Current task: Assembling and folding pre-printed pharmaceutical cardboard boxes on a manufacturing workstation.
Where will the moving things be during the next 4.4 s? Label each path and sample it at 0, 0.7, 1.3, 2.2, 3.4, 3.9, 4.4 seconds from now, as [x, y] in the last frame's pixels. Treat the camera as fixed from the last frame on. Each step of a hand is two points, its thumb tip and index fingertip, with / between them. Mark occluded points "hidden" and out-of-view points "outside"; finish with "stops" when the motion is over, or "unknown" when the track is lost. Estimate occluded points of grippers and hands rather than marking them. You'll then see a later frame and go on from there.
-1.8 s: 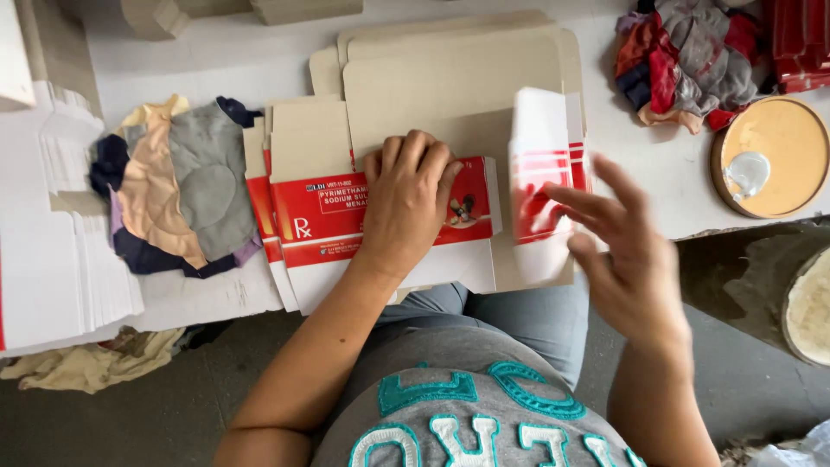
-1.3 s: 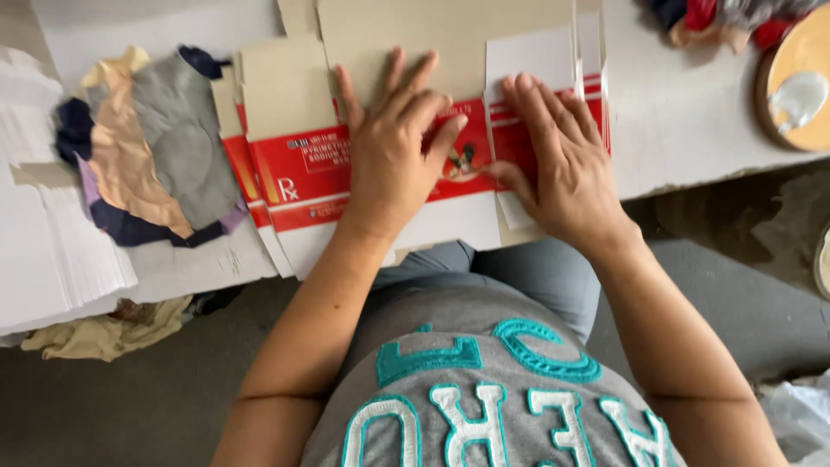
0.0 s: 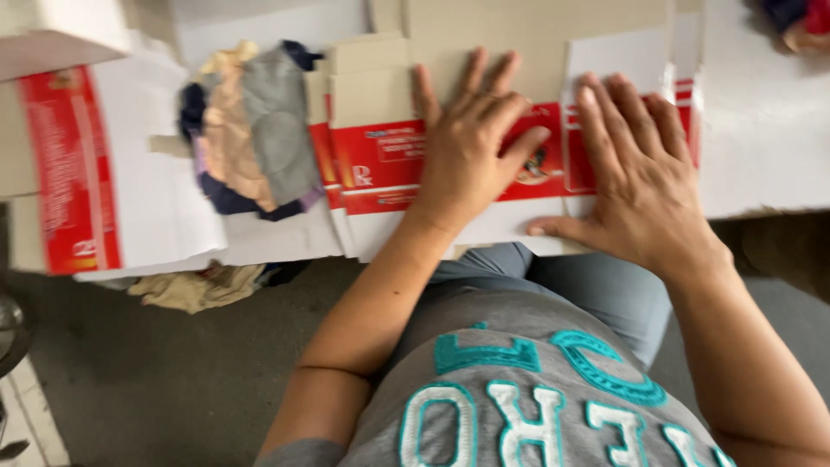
multicolored cloth pad: [253, 130] [253, 130] [253, 130] [504, 145] [310, 152] [281, 162] [281, 162]
left hand: [543, 132]/[523, 109] [532, 137]/[517, 114] [456, 143]/[397, 67] [551, 194]/[546, 124] [336, 174]/[318, 91] [584, 202]/[580, 97] [581, 218]/[574, 112]
right hand: [529, 233]/[589, 94] [573, 163]/[608, 78] [527, 213]/[606, 65] [578, 176]/[606, 92] [533, 215]/[628, 87] [561, 215]/[622, 76] unknown

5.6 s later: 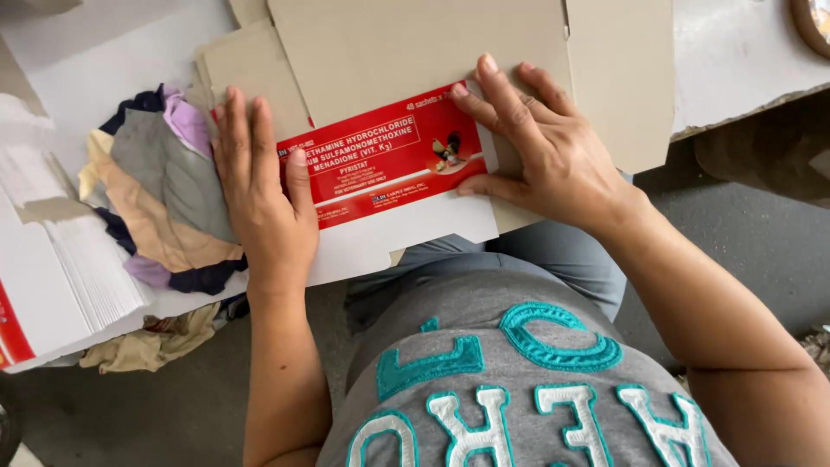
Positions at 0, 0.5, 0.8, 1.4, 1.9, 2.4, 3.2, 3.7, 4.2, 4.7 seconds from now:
red and white flat carton: [421, 110] [423, 105] [421, 106] [408, 107] [408, 115] [414, 117] [410, 120] [383, 125] [394, 114] [398, 111]
left hand: [297, 147]/[258, 97] [296, 143]/[263, 90] [426, 109]/[410, 78] [445, 122]/[428, 98] [445, 122]/[428, 99] [443, 120]/[425, 100] [426, 120]/[417, 105] [426, 121]/[415, 110] [454, 130]/[415, 99] [457, 137]/[417, 103]
right hand: [463, 197]/[481, 71] [462, 219]/[483, 66] [460, 214]/[488, 68] [478, 153]/[472, 98] [479, 162]/[474, 111] [493, 226]/[488, 182] [639, 134]/[710, 56] [495, 144]/[484, 79] [453, 226]/[492, 64] [455, 238]/[491, 65]

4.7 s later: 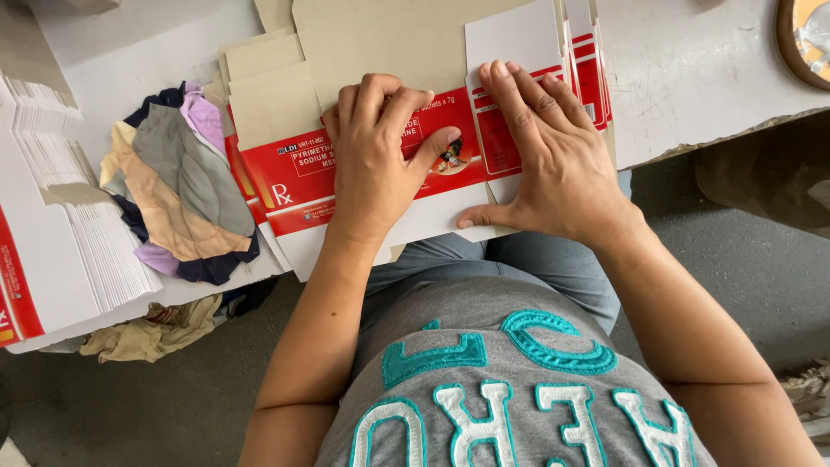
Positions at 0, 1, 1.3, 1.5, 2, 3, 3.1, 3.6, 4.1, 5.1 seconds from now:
red and white flat carton: [409, 110] [408, 112] [417, 122] [424, 131] [411, 129] [402, 136] [401, 128] [401, 128] hidden hidden
red and white flat carton: hidden hidden hidden hidden hidden hidden hidden hidden [434, 51] [398, 141]
left hand: [465, 140]/[427, 105] [450, 142]/[426, 103] [400, 134]/[393, 94] [485, 154]/[468, 85] [482, 220]/[476, 185] [498, 192]/[475, 94] [500, 192]/[474, 88] [495, 194]/[461, 82] [478, 164]/[449, 81] [354, 149]/[310, 101]
right hand: [458, 238]/[500, 70] [481, 175]/[503, 73] [496, 164]/[514, 75] [498, 169]/[515, 87] [489, 166]/[507, 83] [494, 158]/outside [520, 29]/outside outside [513, 226]/[508, 205] [485, 191]/[484, 89]

